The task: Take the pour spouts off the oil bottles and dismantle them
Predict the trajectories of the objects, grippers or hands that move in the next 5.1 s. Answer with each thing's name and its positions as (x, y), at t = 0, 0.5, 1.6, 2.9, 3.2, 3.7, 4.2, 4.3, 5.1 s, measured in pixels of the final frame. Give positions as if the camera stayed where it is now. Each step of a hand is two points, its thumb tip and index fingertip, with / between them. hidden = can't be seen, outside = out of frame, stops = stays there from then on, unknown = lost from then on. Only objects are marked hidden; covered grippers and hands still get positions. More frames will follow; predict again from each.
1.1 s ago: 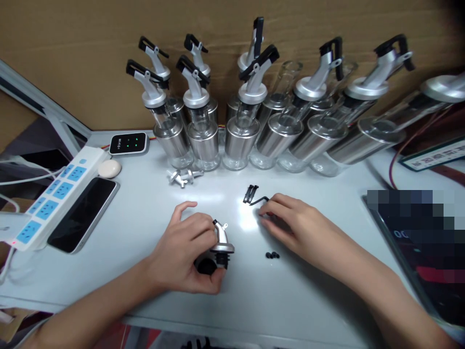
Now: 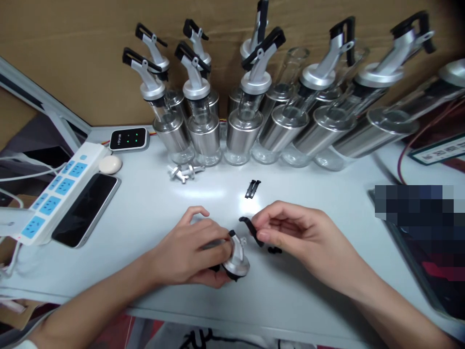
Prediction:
silver pour spout with black stopper: (237, 260) (239, 263) (240, 254) (235, 253) (231, 246) (232, 242) (233, 247) (233, 247) (232, 242)
black spout lever: (251, 229) (246, 235) (246, 231) (239, 229) (233, 222) (234, 219) (235, 223) (237, 223) (236, 219)
left hand: (234, 264)/(228, 254) (233, 270)/(230, 254) (234, 261)/(233, 243) (231, 268)/(230, 246) (227, 257)/(228, 239) (229, 251)/(228, 233) (235, 265)/(225, 243) (236, 268)/(225, 243) (232, 263)/(227, 237)
right hand: (254, 232)/(256, 231) (250, 237)/(244, 232) (251, 237)/(249, 232) (241, 246)/(231, 223) (239, 256)/(227, 221) (238, 248)/(226, 216) (239, 250)/(226, 218) (240, 246)/(228, 219) (240, 245)/(235, 222)

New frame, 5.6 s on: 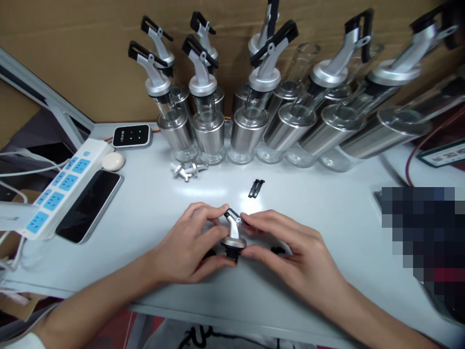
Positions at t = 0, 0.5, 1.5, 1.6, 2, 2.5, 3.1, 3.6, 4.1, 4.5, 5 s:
silver pour spout with black stopper: (234, 238) (234, 240) (238, 247) (240, 250) (237, 245) (235, 240) stops
black spout lever: (236, 215) (240, 223) (247, 213) (248, 215) (244, 218) stops
right hand: (244, 249)/(237, 220) (248, 239)/(242, 228) (261, 223)/(253, 221) (261, 225)/(255, 225) (257, 231)/(252, 232) (246, 242)/(244, 219) (246, 244)/(235, 218) (253, 231)/(238, 228) (256, 227)/(247, 226) (256, 226)/(248, 225) (253, 231)/(244, 226)

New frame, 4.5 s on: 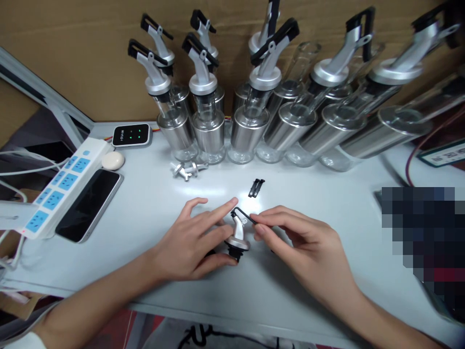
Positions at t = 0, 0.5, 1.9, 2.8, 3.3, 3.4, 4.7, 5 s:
right hand: (257, 225)/(248, 224) (253, 231)/(244, 225) (255, 230)/(256, 231) (257, 225)/(247, 218) (256, 225)/(249, 221) (256, 226)/(249, 223) (246, 250)/(245, 225) (243, 251)/(241, 220)

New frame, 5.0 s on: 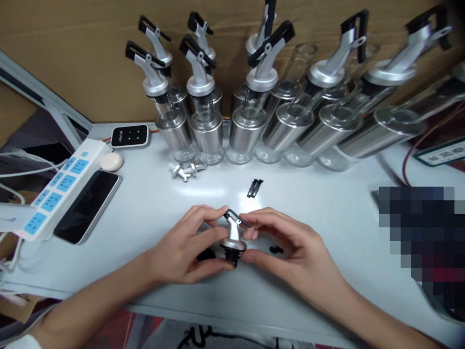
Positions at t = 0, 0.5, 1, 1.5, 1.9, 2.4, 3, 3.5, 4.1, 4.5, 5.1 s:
silver pour spout with black stopper: (233, 241) (236, 245) (235, 244) (235, 245) (239, 245) (291, 238) (350, 271) (384, 243) (346, 214) hidden hidden
black spout lever: (237, 216) (240, 219) (239, 220) (238, 221) (247, 222) (315, 213) (355, 255) (393, 219) (369, 192) hidden hidden
glass oil bottle with steel sleeve: (286, 95) (286, 95) (286, 95) (286, 95) (286, 95) (286, 95) (286, 95) (342, 37) hidden (246, 192) (237, 177)
left hand: (231, 265)/(230, 237) (233, 270)/(234, 238) (232, 267)/(233, 237) (231, 267)/(234, 237) (236, 270)/(236, 236) (252, 265)/(241, 230) outside (300, 49)/(314, 53) unknown
right hand: (242, 251)/(240, 221) (252, 233)/(244, 227) (240, 255)/(242, 229) (241, 256)/(244, 234) (256, 237)/(234, 232) (302, 229)/(286, 218) (334, 225)/(338, 257) (419, 176)/(368, 234) (364, 192)/(313, 209) unknown

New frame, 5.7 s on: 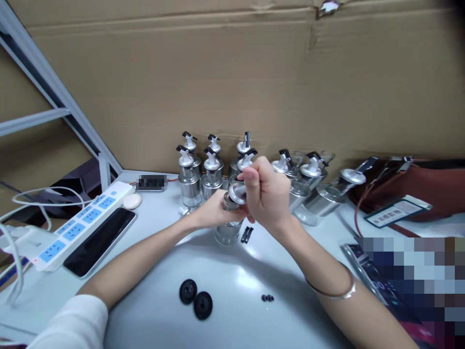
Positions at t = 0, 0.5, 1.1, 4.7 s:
silver pour spout with black stopper: (239, 192) (234, 198) (321, 158) (273, 149)
black spout lever: hidden hidden (332, 140) (278, 140)
glass oil bottle with steel sleeve: (230, 223) (228, 228) (285, 190) (264, 171)
left hand: (246, 217)/(246, 213) (250, 218)/(248, 211) (195, 154)/(163, 105) (246, 274)/(228, 252)
right hand: (242, 165)/(242, 184) (225, 173)/(235, 188) (357, 118)/(322, 143) (269, 237)/(263, 248)

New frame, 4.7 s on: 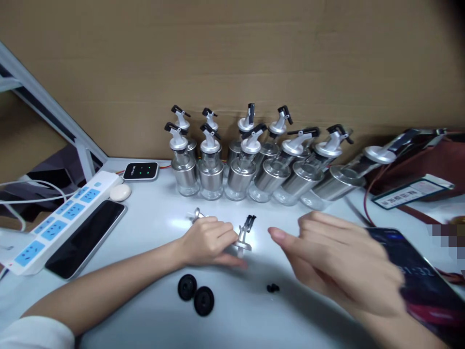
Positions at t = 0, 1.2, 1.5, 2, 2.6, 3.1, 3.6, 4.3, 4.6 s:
bare silver pour spout: (242, 241) (246, 238) (240, 239) (241, 244) (241, 251) stops
small black spout tip cap: (270, 288) (270, 288) (270, 288) (270, 288) (270, 288) (262, 247) (253, 236) (255, 239) (254, 241)
left hand: (251, 270)/(229, 244) (239, 238)/(232, 243) (233, 238)/(225, 247) (246, 261)/(228, 249) (250, 268)/(225, 256) (249, 268)/(226, 256) (250, 269)/(227, 255) (249, 268)/(228, 257) (242, 263)/(229, 257)
right hand: (281, 231)/(275, 246) (259, 230)/(251, 235) (258, 241)/(252, 230) (247, 249)/(246, 250) (281, 294)/(269, 279) (265, 249)/(259, 251) (257, 238)/(254, 235) (261, 238)/(254, 230) (257, 241)/(253, 229)

